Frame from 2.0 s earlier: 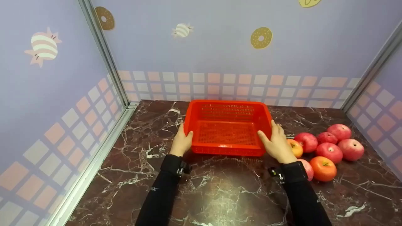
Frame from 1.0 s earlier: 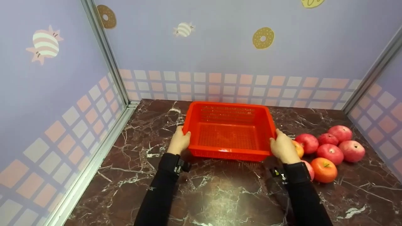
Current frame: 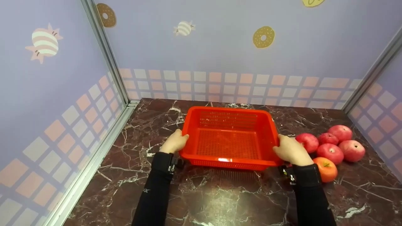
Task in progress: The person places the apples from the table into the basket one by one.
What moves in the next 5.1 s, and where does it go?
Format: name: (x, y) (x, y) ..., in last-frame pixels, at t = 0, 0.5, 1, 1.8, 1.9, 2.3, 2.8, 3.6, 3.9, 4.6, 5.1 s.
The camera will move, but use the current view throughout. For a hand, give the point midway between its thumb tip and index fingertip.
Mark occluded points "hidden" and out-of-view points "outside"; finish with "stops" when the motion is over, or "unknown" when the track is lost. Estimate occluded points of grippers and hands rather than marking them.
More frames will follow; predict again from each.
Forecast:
pinkish-red apple: (300, 171) (300, 171) (300, 171) (300, 171) (300, 171) (293, 173) (292, 172) (292, 170) (299, 158) (271, 143) (259, 136)
right hand: (272, 142) (275, 134) (290, 131) (286, 157) (286, 159) (282, 164) (282, 166) (281, 163) (289, 150) (263, 135) (251, 130)

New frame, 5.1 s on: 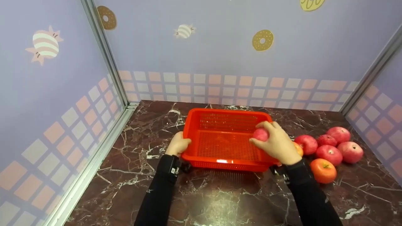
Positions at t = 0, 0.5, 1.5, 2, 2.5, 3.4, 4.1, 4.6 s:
pinkish-red apple: (262, 137) (248, 120) (238, 129) (239, 135) (241, 138) stops
right hand: (251, 131) (238, 116) (228, 128) (229, 135) (231, 138) (231, 137) (229, 134) (229, 131)

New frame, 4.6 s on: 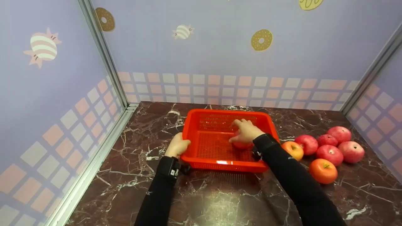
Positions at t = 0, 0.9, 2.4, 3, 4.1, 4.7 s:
right hand: (229, 132) (234, 117) (289, 117) (280, 133) (278, 141) (276, 143)

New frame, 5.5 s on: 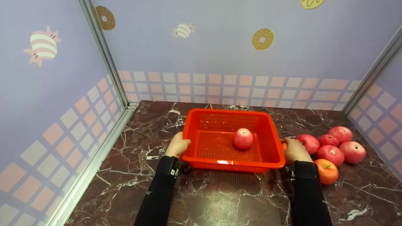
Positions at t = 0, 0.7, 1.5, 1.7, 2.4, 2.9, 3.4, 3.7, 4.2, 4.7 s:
yellow-orange apple: (288, 150) (289, 147) (293, 141) (295, 139) (300, 135) (303, 131) (301, 127) (297, 124) (278, 113) (254, 108)
right hand: (278, 144) (277, 142) (282, 136) (283, 134) (290, 128) (293, 123) (291, 119) (288, 115) (269, 108) (246, 103)

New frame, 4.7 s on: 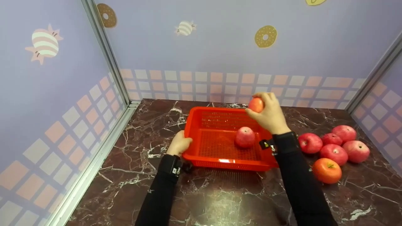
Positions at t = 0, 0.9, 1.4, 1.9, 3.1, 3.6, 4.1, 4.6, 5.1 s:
yellow-orange apple: (257, 106) (229, 113) (223, 123) (222, 131) (225, 137) stops
right hand: (248, 102) (220, 111) (214, 122) (212, 130) (215, 139) (214, 137) (213, 135) (212, 131) (211, 121)

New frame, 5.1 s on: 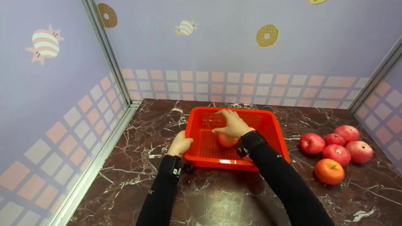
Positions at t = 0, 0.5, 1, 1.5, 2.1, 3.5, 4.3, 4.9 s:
orange-red apple: (329, 171) (329, 171) (329, 171) (329, 171) (329, 171) (317, 166) (316, 160) (315, 156)
right hand: (212, 121) (220, 108) (251, 101) (288, 113) (318, 138) (302, 165) (305, 159) (305, 149)

